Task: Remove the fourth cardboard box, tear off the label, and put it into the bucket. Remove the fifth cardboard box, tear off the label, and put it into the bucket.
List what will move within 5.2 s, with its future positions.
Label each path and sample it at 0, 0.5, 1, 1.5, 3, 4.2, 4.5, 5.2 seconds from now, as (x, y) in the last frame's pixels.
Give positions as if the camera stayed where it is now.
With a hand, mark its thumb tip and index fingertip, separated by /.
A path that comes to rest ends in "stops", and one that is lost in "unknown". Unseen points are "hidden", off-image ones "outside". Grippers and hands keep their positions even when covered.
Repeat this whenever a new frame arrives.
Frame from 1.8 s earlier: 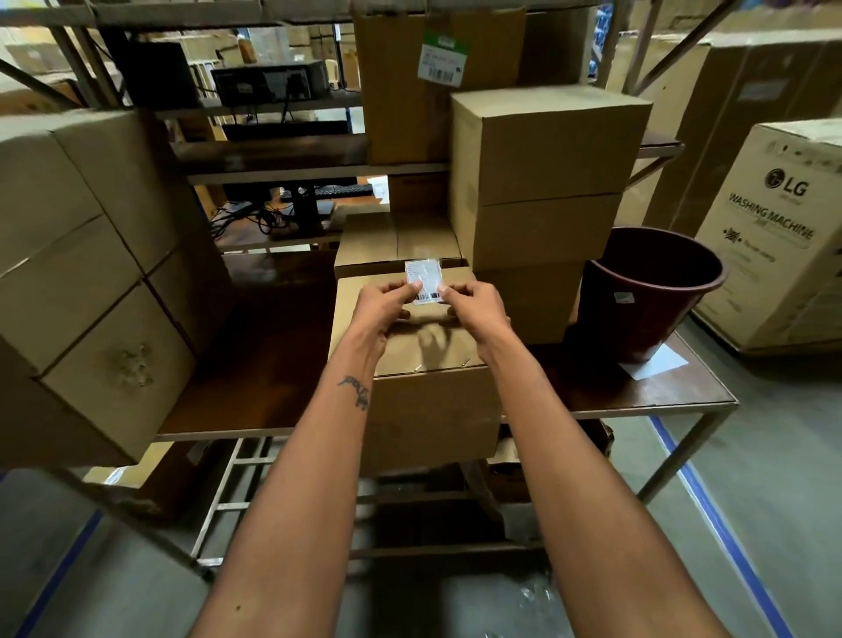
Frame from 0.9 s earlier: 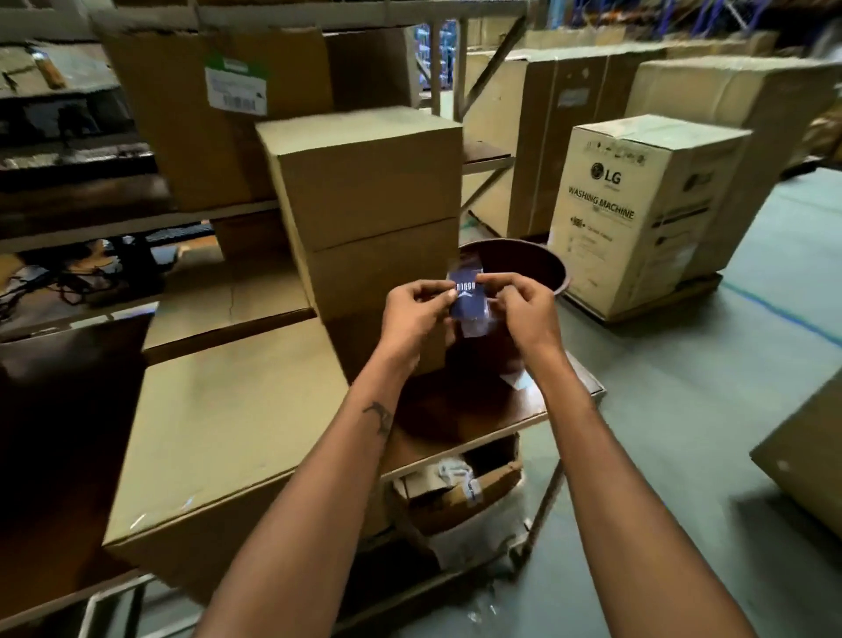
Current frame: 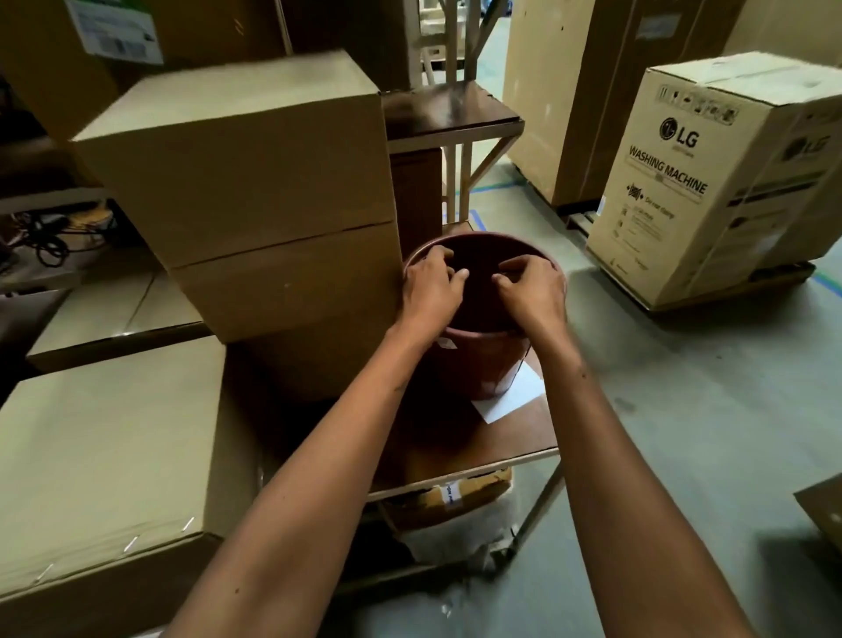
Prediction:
plain cardboard box: (118, 487) (118, 487) (118, 487) (126, 511) outside (51, 232) (66, 231) outside
left hand: (460, 264)/(448, 250) (356, 320)/(351, 308) (50, 489)/(57, 457) outside outside (8, 344)/outside (17, 341)/(1, 315) outside
right hand: (498, 270)/(503, 260) (377, 323)/(379, 312) (152, 483)/(202, 433) (140, 507)/(210, 455) outside (163, 339)/(167, 281) (166, 345)/(176, 298) outside

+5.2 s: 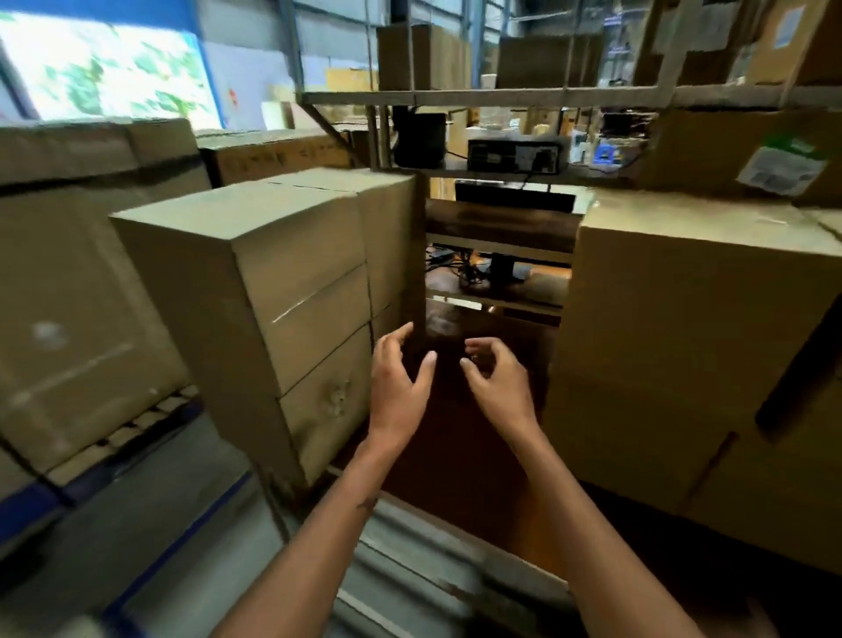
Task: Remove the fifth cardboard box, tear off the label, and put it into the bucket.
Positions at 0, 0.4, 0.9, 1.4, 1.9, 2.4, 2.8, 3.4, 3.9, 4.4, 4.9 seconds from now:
taped cardboard box: (250, 283) (250, 283) (267, 278) (262, 286) (285, 307) (354, 346) (521, 430) (668, 526) (637, 560) (640, 551) (686, 576)
left hand: (430, 349)/(412, 322) (289, 335)/(269, 314) (283, 324)/(195, 311) (256, 324)/(199, 313) (221, 355)/(212, 362) (247, 471)/(263, 451) (368, 582)/(361, 515) outside/(566, 592) outside outside/(572, 620) (650, 548)/(586, 500)
right hand: (463, 355)/(467, 338) (333, 315)/(347, 296) (333, 259)/(361, 254) (315, 282)/(361, 255) (321, 331)/(374, 289) (498, 395)/(482, 391) outside/(705, 565) outside outside outside outside

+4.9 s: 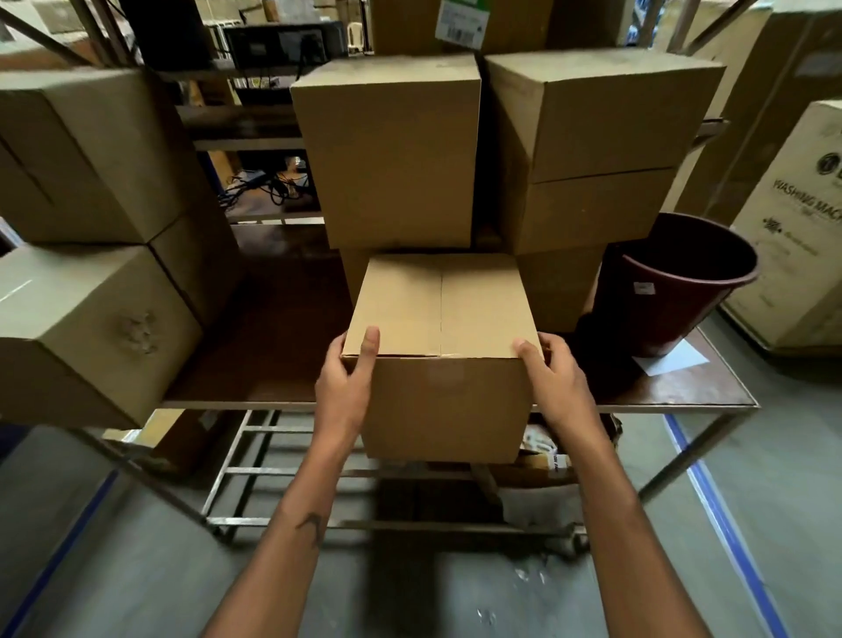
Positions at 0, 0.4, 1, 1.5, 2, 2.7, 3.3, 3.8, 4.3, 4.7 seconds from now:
left hand: (375, 327)/(355, 324) (380, 341)/(363, 335) (378, 444)/(328, 386) (402, 430)/(362, 392) (405, 415)/(361, 379) (430, 338)/(408, 308) (435, 295)/(407, 270) (434, 295)/(416, 265) (446, 300)/(431, 271) (445, 287)/(428, 273)
right hand: (521, 331)/(533, 326) (504, 334)/(528, 324) (505, 429)/(536, 336) (496, 435)/(528, 375) (493, 413)/(526, 367) (477, 347)/(488, 304) (453, 294)/(462, 262) (436, 297)/(455, 278) (450, 288)/(457, 278) (447, 275)/(454, 250)

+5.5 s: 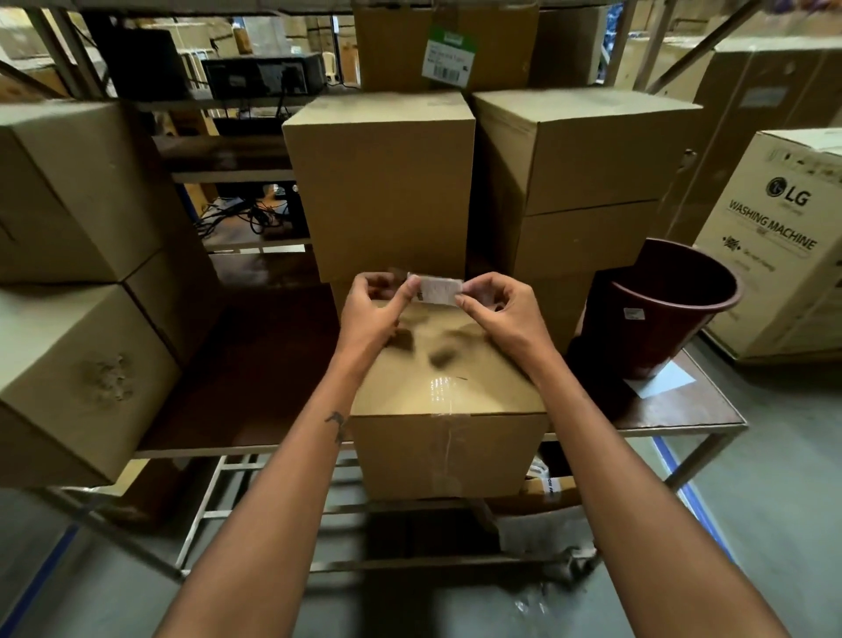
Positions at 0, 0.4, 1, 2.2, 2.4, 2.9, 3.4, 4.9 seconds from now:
white and blue label: (435, 289) (473, 301) (669, 288) hidden hidden hidden hidden hidden
left hand: (416, 272)/(394, 276) (458, 280)/(432, 276) (658, 291)/(639, 290) (638, 267)/(627, 261) (579, 279)/(570, 270) (414, 360)/(395, 328) (404, 370)/(397, 337) (403, 472)/(343, 427)
right hand: (459, 296)/(462, 288) (497, 316)/(497, 292) (683, 285)/(680, 290) (645, 270)/(638, 264) (570, 307)/(566, 296) (470, 368)/(488, 341) (403, 348)/(405, 321) (492, 450)/(531, 409)

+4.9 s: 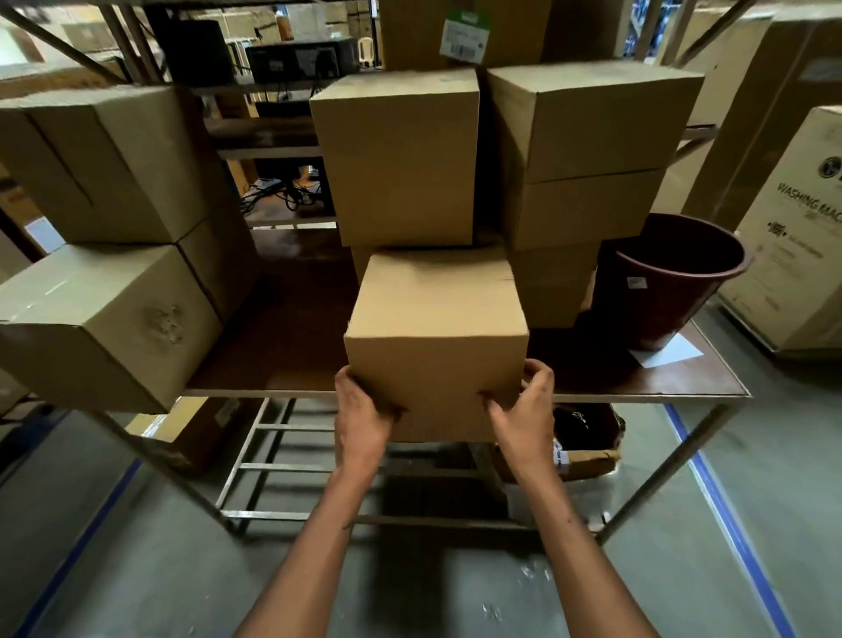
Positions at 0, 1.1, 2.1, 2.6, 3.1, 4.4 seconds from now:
left hand: (406, 410)/(355, 368) (386, 354)/(361, 351) (404, 433)/(370, 400) (412, 358)/(360, 348) (398, 335)/(375, 336) (372, 345)/(347, 333)
right hand: (484, 394)/(522, 359) (502, 365)/(528, 357) (498, 425)/(520, 409) (511, 367)/(536, 359) (510, 331)/(536, 336) (445, 353)/(467, 321)

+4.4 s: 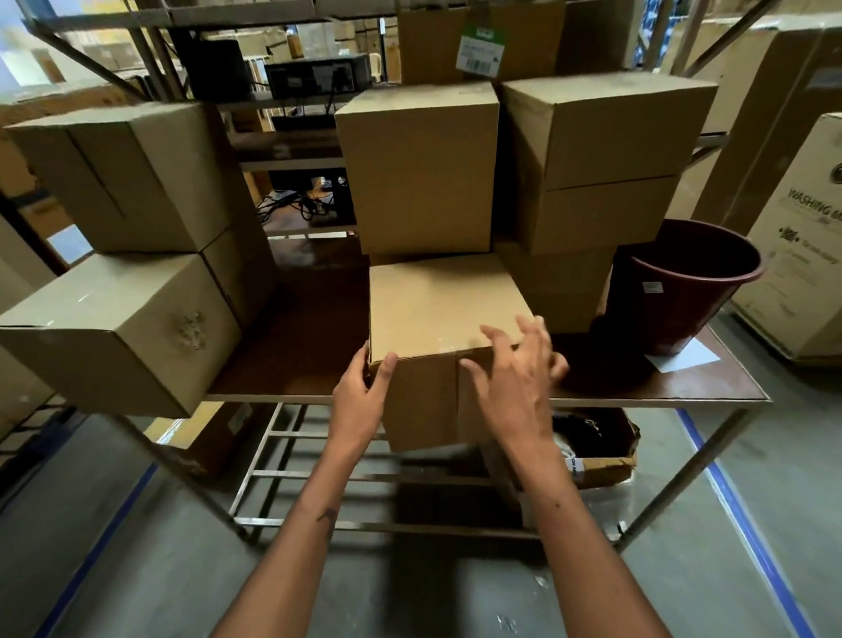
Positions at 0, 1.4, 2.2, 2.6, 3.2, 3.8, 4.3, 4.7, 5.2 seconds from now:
taped cardboard box: (445, 349) (468, 341) (450, 352) (450, 354) (475, 350) (485, 64) outside outside outside
left hand: (397, 348)/(369, 338) (401, 413)/(381, 396) (396, 374)/(351, 331) (400, 400)/(372, 374) (408, 369)/(360, 315) (353, 140)/(287, 63) outside (322, 17)/outside (351, 79)/(338, 72)
right hand: (467, 356)/(487, 324) (433, 359)/(430, 310) (497, 389)/(557, 341) (505, 400)/(532, 363) (536, 368)/(598, 317) (612, 123)/outside outside (469, 37)/outside (472, 61)/(508, 5)

